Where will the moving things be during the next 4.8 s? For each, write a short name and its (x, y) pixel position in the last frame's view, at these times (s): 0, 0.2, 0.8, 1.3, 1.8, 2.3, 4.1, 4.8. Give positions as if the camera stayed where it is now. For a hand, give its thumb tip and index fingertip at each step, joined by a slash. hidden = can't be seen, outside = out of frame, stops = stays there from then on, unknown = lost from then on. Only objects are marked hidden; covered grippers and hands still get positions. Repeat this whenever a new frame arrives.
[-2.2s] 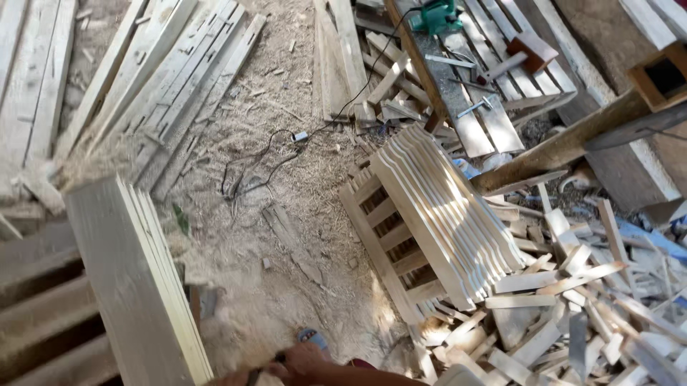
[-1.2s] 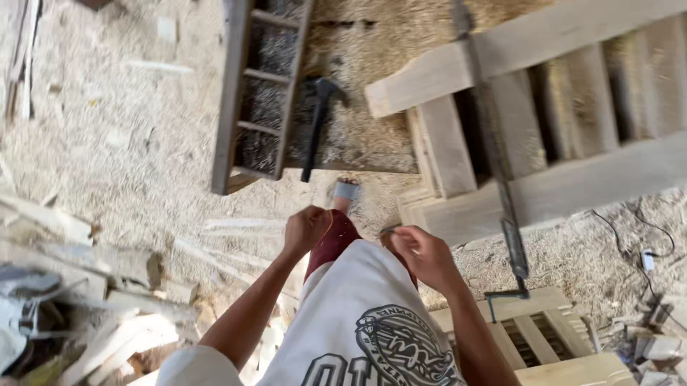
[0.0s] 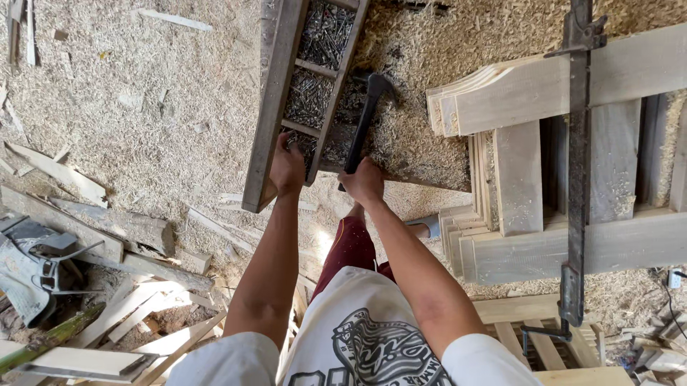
black claw hammer: (365, 123) (376, 123) (441, 217) (555, 302) (572, 362) outside (539, 347) (539, 354)
small bunch of nails: hidden hidden (283, 135) (423, 96) (599, 31) (589, 57) stops
left hand: (294, 133)/(274, 121) (306, 144)/(296, 127) (306, 127)/(293, 133) (462, 110)/(456, 101) (662, 44)/(636, 43) (637, 38)/(634, 34) (620, 68)/(610, 71) (600, 78)/(610, 55)
right hand: (335, 168)/(353, 163) (348, 163)/(359, 162) (435, 282)/(440, 282) (532, 371)/(529, 369) outside outside (527, 376)/(531, 370) (530, 380)/(525, 379)

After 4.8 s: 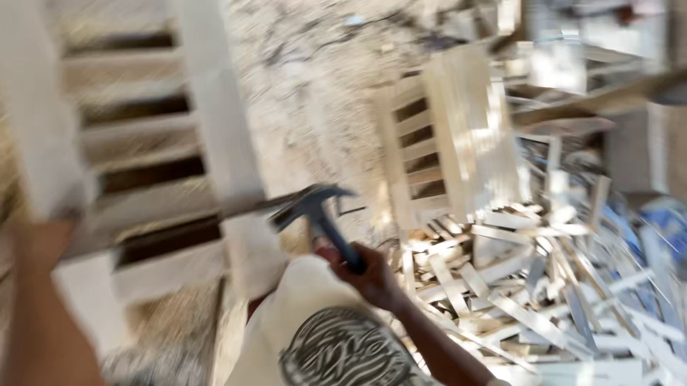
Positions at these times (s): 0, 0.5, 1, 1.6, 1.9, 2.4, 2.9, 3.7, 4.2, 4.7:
black claw hammer: (333, 234) (323, 245) (322, 239) (280, 243) (269, 252) (265, 252) (266, 245) (272, 248) (209, 251) (137, 276)
left hand: (80, 216)/(62, 209) (138, 194)/(122, 188) (142, 241)/(143, 233) (221, 252)/(220, 248) (227, 251)/(223, 246) (226, 249)/(224, 247) (110, 226)/(119, 231) (29, 226)/(31, 234) (105, 284)/(106, 279) (104, 274)/(112, 278)
right hand: (335, 266)/(340, 263) (336, 277)/(348, 274) (322, 270)/(327, 266) (286, 266)/(293, 264) (277, 268)/(280, 256) (276, 266)/(281, 258) (270, 263)/(277, 256) (269, 265)/(273, 260) (221, 268)/(231, 261) (153, 290)/(167, 278)

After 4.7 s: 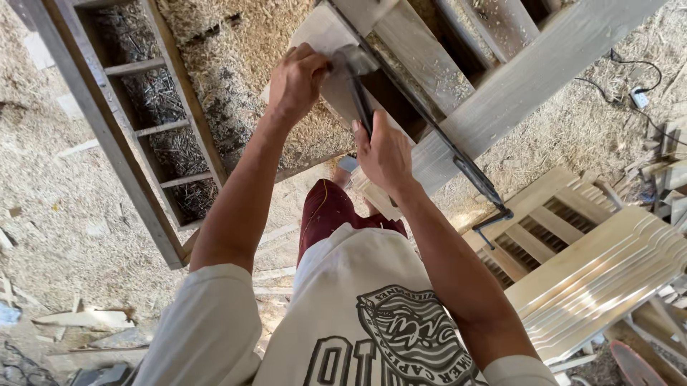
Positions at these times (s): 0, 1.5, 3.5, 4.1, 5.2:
black claw hammer: (361, 100) (435, 92) hidden (459, 94) (459, 94)
long metal bar clamp: (376, 59) (376, 59) (466, 189) (356, 56) outside
left hand: (329, 57)/(327, 67) (333, 54)/(321, 18) (458, 192)/(459, 188) (408, 103)/(410, 98) outside
right hand: (356, 123)/(371, 128) (433, 109)/(452, 87) (499, 220)/(497, 212) (472, 203)/(476, 189) (639, 61)/(637, 79)

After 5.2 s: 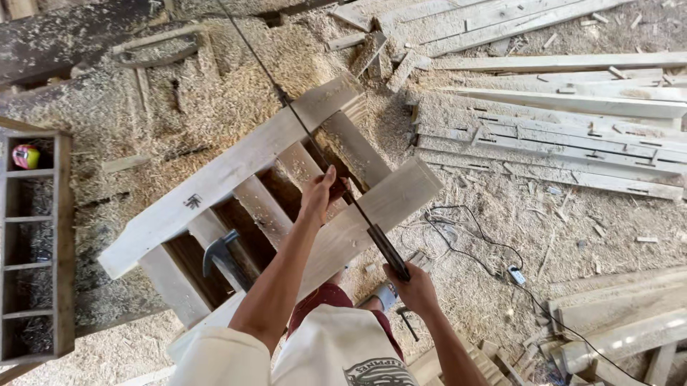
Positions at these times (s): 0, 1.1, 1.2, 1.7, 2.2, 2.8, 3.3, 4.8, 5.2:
black claw hammer: (232, 265) (232, 265) (232, 265) (232, 265) (232, 265) (232, 265) (232, 265) (284, 252) (383, 226)
long metal bar clamp: (315, 145) (318, 153) (315, 153) (328, 155) (324, 158) (318, 163) (318, 160) (311, 144) (311, 144)
left hand: (331, 166)/(340, 177) (391, 257)/(390, 257) (390, 258)/(389, 258) (393, 256)/(388, 260) (393, 259)/(392, 261) (399, 266)/(394, 267) (403, 267)/(397, 265) (275, 270)/(276, 272) (184, 201)/(185, 198)
right hand: (385, 268)/(397, 280) (448, 276)/(440, 271) (433, 282)/(424, 275) (435, 309)/(429, 307) (425, 303)/(417, 283) (419, 278)/(421, 289) (430, 237)/(431, 255) (285, 248)/(282, 263) (372, 208)/(372, 223)

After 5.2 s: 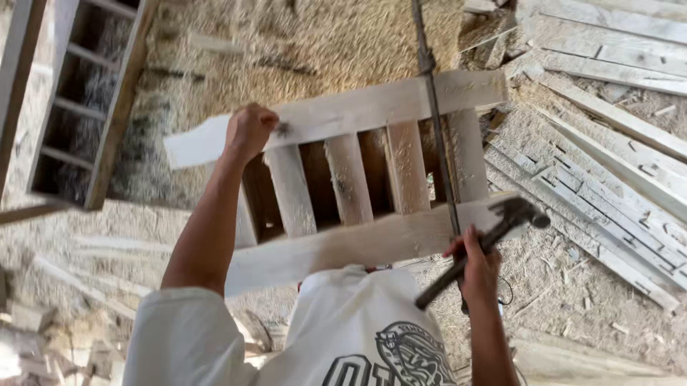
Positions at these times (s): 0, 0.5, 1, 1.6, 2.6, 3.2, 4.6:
black claw hammer: (476, 253) (473, 281) (526, 205) (488, 152) (501, 141) (476, 153) (482, 266)
left hand: (274, 121)/(276, 118) (275, 126)/(272, 129) (446, 113)/(448, 109) (461, 113)/(458, 112) (303, 102)/(300, 99) (270, 137)/(269, 134) (466, 209)/(467, 208)
right hand: (471, 229)/(460, 241) (466, 260)/(455, 272) (488, 228)/(480, 225) (470, 173)/(465, 179) (472, 165)/(469, 171) (459, 176)/(453, 191) (462, 283)/(454, 291)

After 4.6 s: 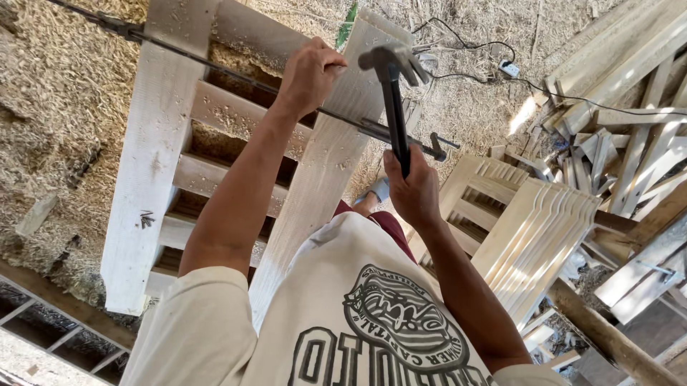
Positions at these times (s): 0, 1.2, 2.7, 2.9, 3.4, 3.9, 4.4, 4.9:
black claw hammer: (394, 115) (398, 86) (382, 207) (379, 229) (326, 235) (322, 227) (335, 223) (319, 223)
left hand: (342, 68)/(343, 66) (137, 180)/(134, 179) (132, 213)/(124, 209) (202, 204)/(198, 196) (289, 195)/(287, 193) (235, 194)/(236, 191) (144, 213)/(142, 213) (152, 189)/(148, 181)
right hand: (388, 155)/(394, 164) (385, 133)/(392, 136) (376, 233)/(384, 245) (364, 255)/(369, 257) (319, 259)/(332, 255) (323, 250)/(336, 248) (326, 243)/(336, 243) (318, 244)/(332, 244)

